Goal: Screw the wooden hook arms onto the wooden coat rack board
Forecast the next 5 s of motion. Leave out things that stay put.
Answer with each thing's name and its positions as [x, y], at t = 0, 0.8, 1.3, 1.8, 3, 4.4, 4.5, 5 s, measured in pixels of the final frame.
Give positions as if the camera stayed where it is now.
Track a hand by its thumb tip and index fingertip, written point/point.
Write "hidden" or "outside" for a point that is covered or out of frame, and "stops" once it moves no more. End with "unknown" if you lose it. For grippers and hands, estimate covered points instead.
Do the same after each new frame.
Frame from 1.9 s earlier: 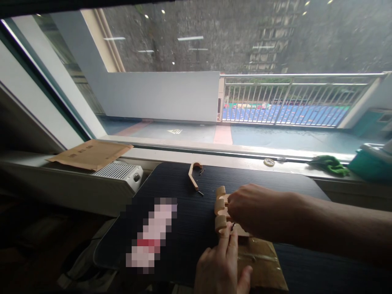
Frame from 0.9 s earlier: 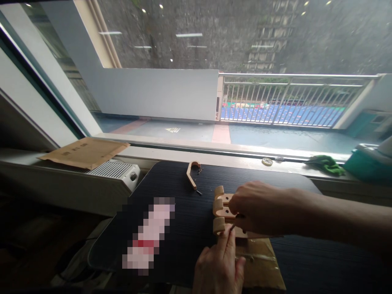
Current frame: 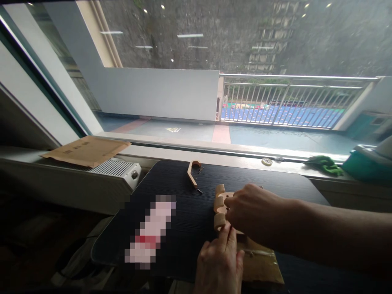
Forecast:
left hand: [233, 252]/[236, 247] [234, 251]/[235, 239] [234, 250]/[234, 232] [232, 251]/[235, 246] [233, 252]/[235, 230] [232, 252]/[235, 234] [232, 251]/[234, 231] [232, 251]/[235, 238]

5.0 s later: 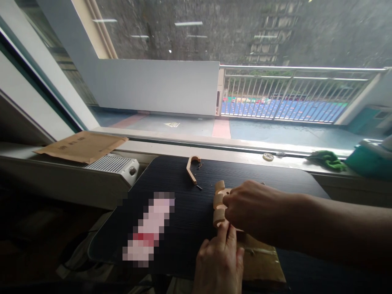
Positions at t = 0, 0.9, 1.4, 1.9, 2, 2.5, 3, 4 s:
small dark-handled screwdriver: hidden hidden [234, 219] [235, 219] [235, 219] [238, 216] [240, 213] hidden
left hand: [232, 249]/[235, 235] [232, 247]/[234, 227] [233, 249]/[234, 228] [233, 250]/[235, 226] [233, 250]/[234, 228] [233, 248]/[236, 234] [233, 248]/[235, 223] [232, 249]/[235, 233]
right hand: [245, 224]/[243, 228] [239, 212]/[246, 220] [245, 216]/[245, 224] [248, 214]/[247, 221] [246, 215]/[248, 223] [245, 220]/[245, 227] [246, 214]/[245, 214] [246, 223]/[244, 225]

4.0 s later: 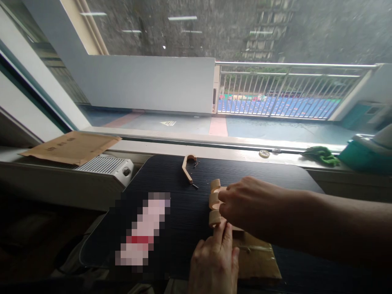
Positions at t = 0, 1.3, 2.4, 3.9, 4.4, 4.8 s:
small dark-handled screwdriver: hidden [230, 210] [236, 211] [236, 201] [236, 201] [235, 207]
left hand: [228, 248]/[231, 231] [229, 245]/[230, 221] stops
right hand: [241, 222]/[239, 224] [233, 209]/[240, 214] [244, 213]/[245, 217] [233, 207]/[243, 209] [239, 202]/[246, 208] [245, 204]/[243, 211]

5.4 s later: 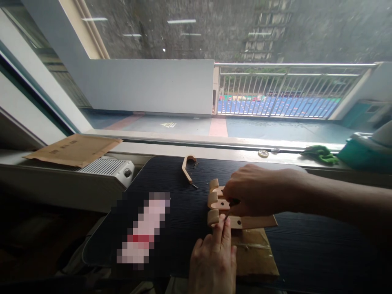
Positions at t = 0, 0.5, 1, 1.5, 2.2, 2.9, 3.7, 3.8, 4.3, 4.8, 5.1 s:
small dark-handled screwdriver: [233, 203] [232, 204] [230, 212] [233, 209] [234, 209] [232, 204] [233, 207] [234, 210] [230, 213] [227, 216] [232, 206]
left hand: [225, 244]/[229, 219] [225, 245]/[229, 219] [225, 245]/[229, 221] [225, 245]/[229, 221] [225, 244]/[229, 220] [225, 245]/[229, 221] [226, 246]/[229, 221] [226, 246]/[229, 224] [227, 247]/[231, 237] [227, 245]/[228, 229] [227, 244]/[231, 219]
right hand: [238, 208]/[243, 208] [238, 206]/[244, 211] [245, 205]/[243, 213] [240, 210]/[240, 211] [236, 212]/[240, 211] [230, 209]/[240, 210] [234, 210]/[242, 211] [237, 212]/[239, 213] [240, 224]/[238, 228] [239, 212]/[238, 220] [236, 206]/[242, 210]

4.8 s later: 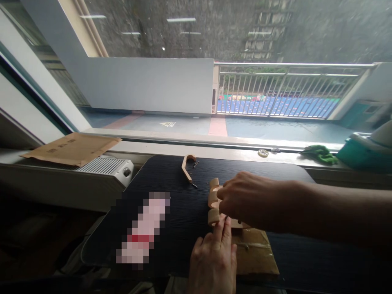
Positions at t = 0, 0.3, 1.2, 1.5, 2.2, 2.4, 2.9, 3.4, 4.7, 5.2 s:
small dark-handled screwdriver: [227, 216] [233, 206] [232, 206] [234, 212] [232, 206] [232, 206] [234, 205] [229, 212] hidden [226, 207]
left hand: [227, 245]/[228, 228] [227, 243]/[231, 219] [227, 244]/[230, 219] [225, 245]/[231, 223] [220, 261]/[224, 234] [206, 237]/[203, 214] [217, 224]/[216, 208] [219, 226]/[220, 207] [211, 231]/[215, 210] [212, 231]/[213, 208]
right hand: [239, 212]/[238, 220] [236, 206]/[243, 210] [232, 205]/[240, 208] [237, 212]/[239, 214] [240, 209]/[233, 213] [239, 207]/[235, 214] [243, 206]/[236, 216] [242, 210]/[238, 219] unknown

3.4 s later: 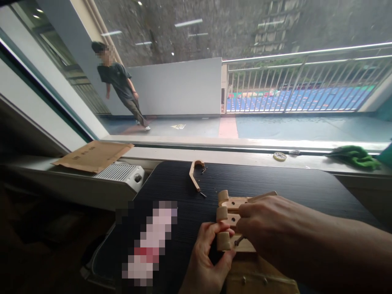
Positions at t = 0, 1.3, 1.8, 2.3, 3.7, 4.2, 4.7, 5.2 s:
small dark-handled screwdriver: [240, 238] hidden [236, 232] hidden [243, 243] [243, 242] [249, 238] [247, 237]
left hand: [229, 249]/[230, 226] [220, 253]/[225, 229] [221, 253]/[222, 227] [214, 256]/[217, 243] [235, 242]/[240, 243] [237, 245]/[241, 245] [235, 242]/[240, 248] [235, 241]/[241, 245]

